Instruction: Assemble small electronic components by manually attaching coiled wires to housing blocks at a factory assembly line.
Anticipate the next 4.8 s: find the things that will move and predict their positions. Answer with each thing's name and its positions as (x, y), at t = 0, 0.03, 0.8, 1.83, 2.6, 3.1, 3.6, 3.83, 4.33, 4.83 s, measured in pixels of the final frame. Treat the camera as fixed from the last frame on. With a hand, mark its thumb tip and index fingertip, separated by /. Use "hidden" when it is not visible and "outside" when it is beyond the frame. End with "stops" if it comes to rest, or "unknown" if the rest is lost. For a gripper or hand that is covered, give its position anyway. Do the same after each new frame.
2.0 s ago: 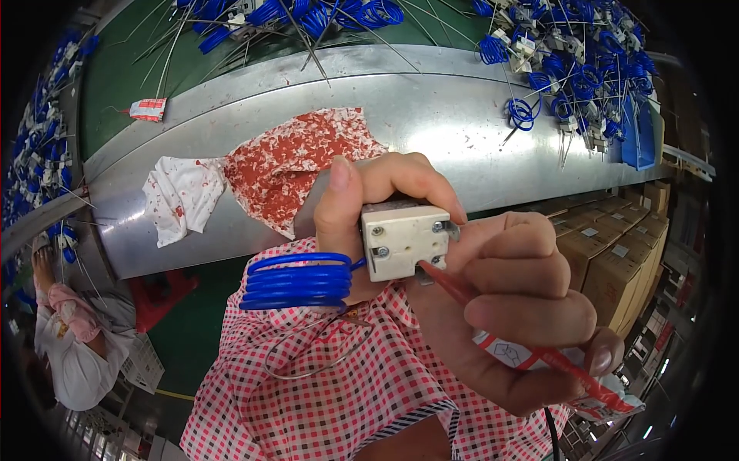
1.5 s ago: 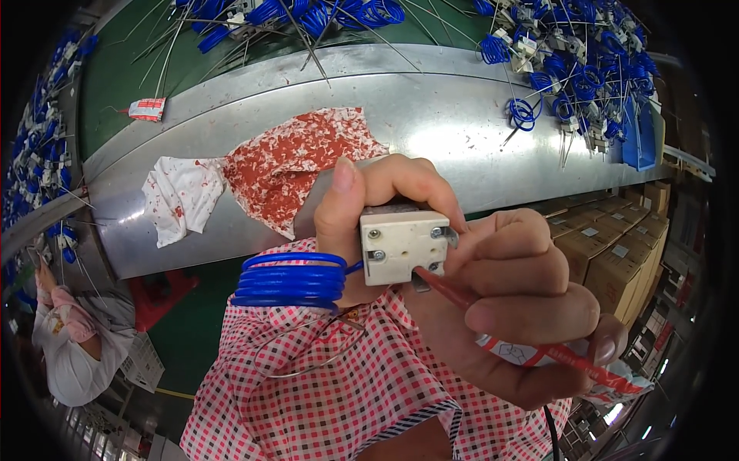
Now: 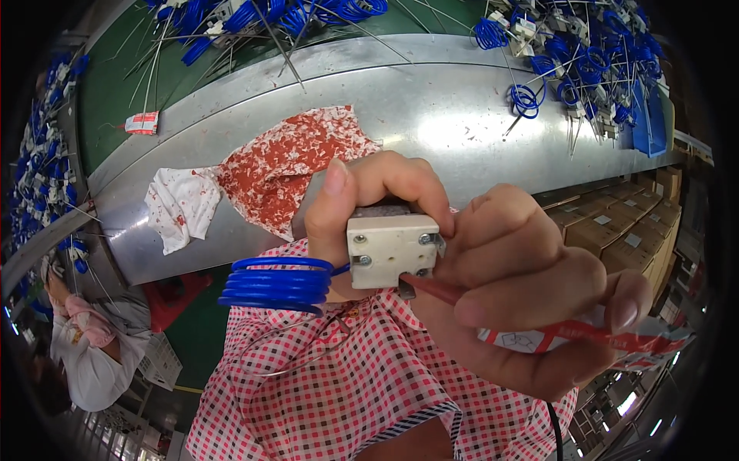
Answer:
red and white glue tube: (554, 334) (557, 330) (626, 233) (623, 251) (606, 249) (598, 202) (601, 167) (594, 154) (654, 220) (617, 345)
white thermostat with blue coil: hidden hidden hidden hidden outside hidden hidden (14, 266) (62, 176) (487, 225)
right hand: (610, 369)/(644, 290) (610, 369)/(650, 292) (637, 238)/(638, 209) (637, 242)/(635, 220) (627, 239)/(618, 205) (611, 171)/(599, 152) (613, 141)/(583, 127) (624, 140)/(586, 125) (658, 177)/(666, 175) (660, 375)/(654, 336)

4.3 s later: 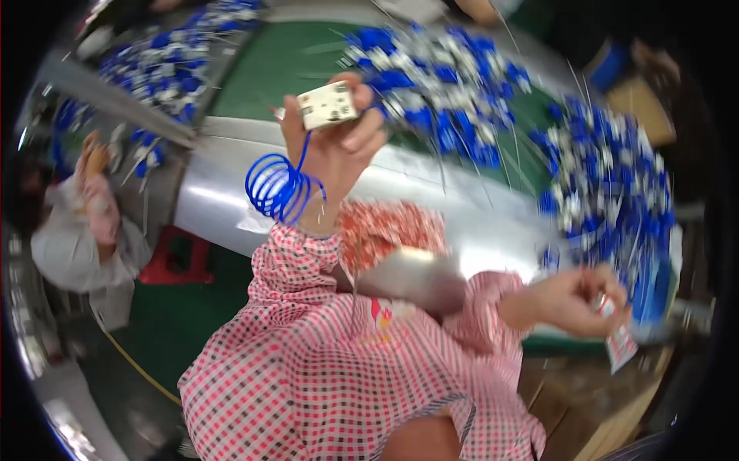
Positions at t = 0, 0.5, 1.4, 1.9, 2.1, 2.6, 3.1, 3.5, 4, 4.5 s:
red and white glue tube: (613, 328) (583, 365) (580, 336) (572, 331) (571, 329) (578, 317) (577, 315) (573, 315) (608, 354) (572, 407)
white thermostat with blue coil: (327, 106) (530, 281) (536, 270) (530, 269) (527, 267) (522, 267) (520, 268) (521, 265) (555, 150) hidden
left hand: (275, 100)/(352, 74) (499, 274)/(557, 250) (482, 250)/(560, 256) (472, 239)/(551, 244) (478, 228)/(547, 247) (455, 229)/(539, 250) (462, 234)/(538, 260) (506, 233)/(541, 268) (546, 129)/(571, 117) (675, 109)/(677, 111)
right hand: (620, 303)/(625, 301) (614, 379)/(605, 353) (616, 347)/(595, 325) (601, 348)/(565, 335) (601, 352)/(574, 320) (603, 347)/(596, 300) (602, 341)/(608, 286) (595, 336)/(617, 283) (616, 361)/(628, 344) (583, 396)/(583, 395)

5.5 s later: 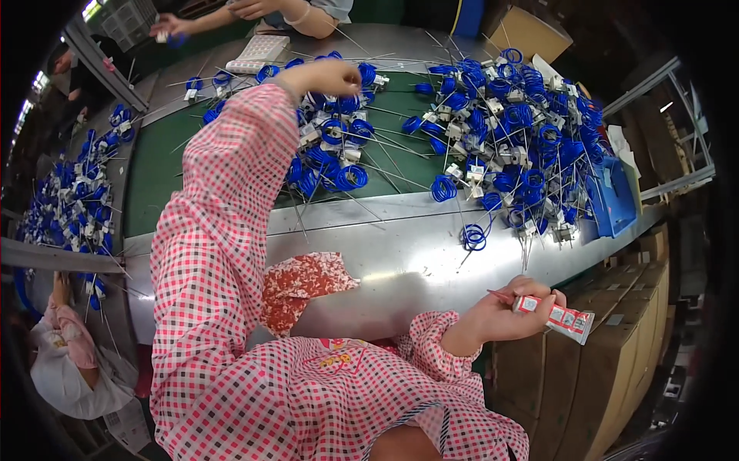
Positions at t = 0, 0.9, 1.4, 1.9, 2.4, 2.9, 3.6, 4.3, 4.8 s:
red and white glue tube: (551, 315) (540, 302) (532, 290) (531, 306) (531, 302) (493, 340) (512, 333) (466, 393) (460, 386)
white thermostat with blue coil: hidden (340, 63) (253, 183) (238, 183) (119, 235) (352, 286) (332, 274) (388, 348) (389, 348)
left hand: (358, 93)/(358, 84) (311, 63)/(301, 50) (230, 219)/(220, 211) (247, 197)/(233, 168) (121, 241)/(114, 207) (370, 324)/(380, 288) (337, 287)/(354, 268) (383, 374)/(404, 353) (384, 373)/(404, 351)
right hand: (555, 293)/(551, 288) (541, 280)/(545, 273) (528, 269)/(528, 262) (531, 283)/(526, 280) (528, 278)/(529, 270) (523, 335)/(504, 309) (535, 333)/(516, 314) (499, 409)/(451, 383) (506, 398)/(441, 377)

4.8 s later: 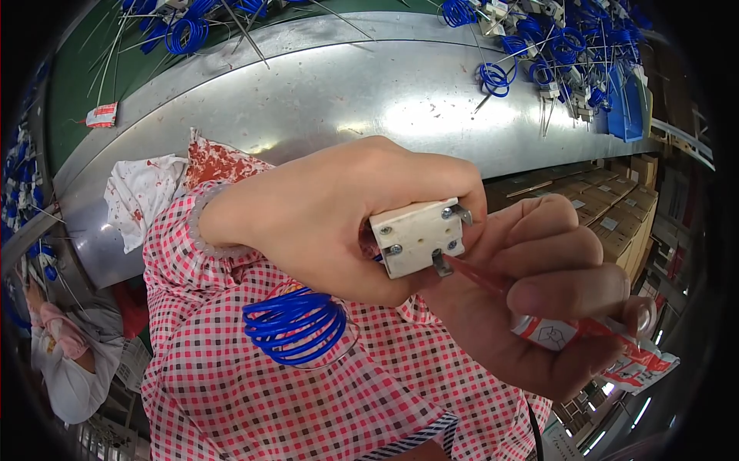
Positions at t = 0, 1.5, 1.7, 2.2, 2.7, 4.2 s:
red and white glue tube: (572, 334) (566, 319) (567, 305) (569, 269) (564, 241) (579, 261)
white thermostat with blue coil: (417, 237) (403, 227) (398, 229) (396, 233) (391, 228) hidden
left hand: (409, 282)/(448, 245) (398, 288)/(442, 234) (391, 298)/(439, 237) (399, 280)/(435, 236) (389, 285)/(414, 238) unknown
right hand: (622, 357)/(559, 327) (601, 346)/(644, 285) (611, 331)/(643, 259) (622, 304)/(641, 223) (619, 264)/(607, 177) (590, 246)/(586, 245)

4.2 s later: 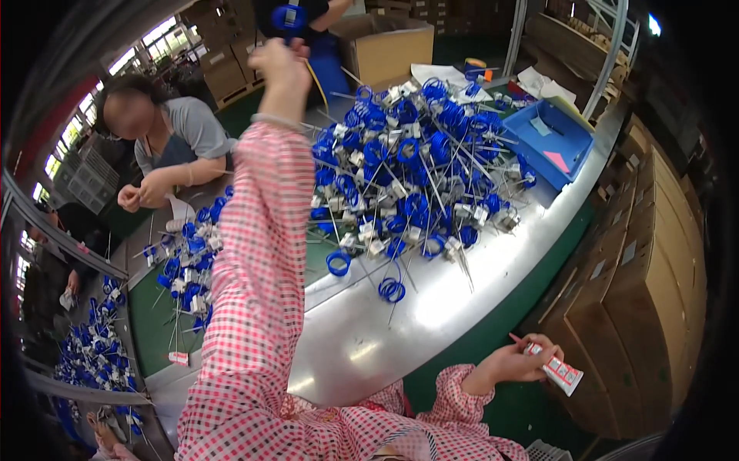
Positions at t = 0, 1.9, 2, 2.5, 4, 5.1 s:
red and white glue tube: (552, 364) (440, 355) (440, 355) (442, 356) (272, 437) (253, 428)
white thermostat with blue coil: hidden (204, 217) (199, 217) (137, 273) (259, 403) (258, 399)
left hand: (275, 37)/(275, 38) (210, 228)/(206, 213) (204, 225)/(199, 209) (150, 271)/(131, 259) (234, 357)/(273, 394) (233, 352)/(269, 391)
right hand: (553, 343)/(555, 343) (426, 335)/(434, 331) (427, 335)/(434, 331) (426, 336)/(438, 334) (269, 441)/(266, 433) (244, 430)/(252, 418)

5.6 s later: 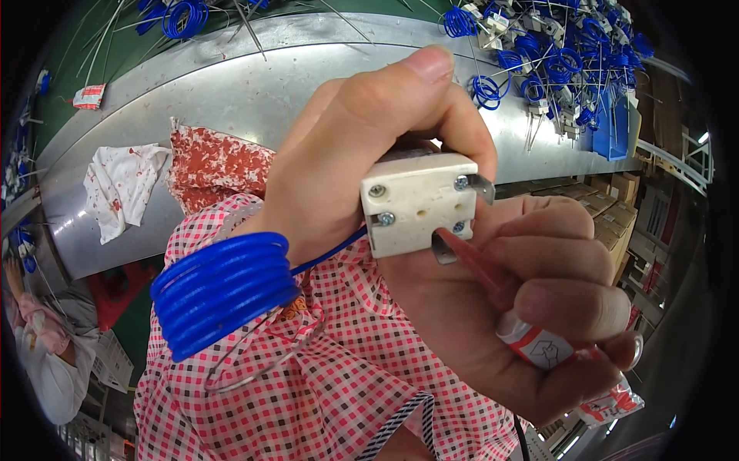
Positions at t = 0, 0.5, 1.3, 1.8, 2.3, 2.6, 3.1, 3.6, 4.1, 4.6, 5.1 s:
red and white glue tube: (548, 348) (567, 317) (576, 284) (576, 248) (595, 206) (594, 241) (560, 251) (568, 232) (581, 233) (591, 235) (589, 258)
white thermostat with blue coil: (419, 205) (422, 207) (412, 210) (396, 173) (398, 133) hidden hidden hidden hidden hidden hidden
left hand: (391, 33)/(468, 191) (401, 34)/(473, 201) (402, 53)/(466, 188) (405, 26)/(448, 168) (392, 18)/(435, 139) unknown
right hand: (600, 400)/(574, 333) (630, 348)/(602, 293) (648, 299)/(658, 229) (637, 264)/(651, 184) (625, 220)/(635, 146) (609, 239)/(605, 221) (572, 239)/(565, 237) (579, 219)/(573, 215) (593, 213)/(588, 208) (605, 211)/(594, 203) (605, 233)/(591, 219)

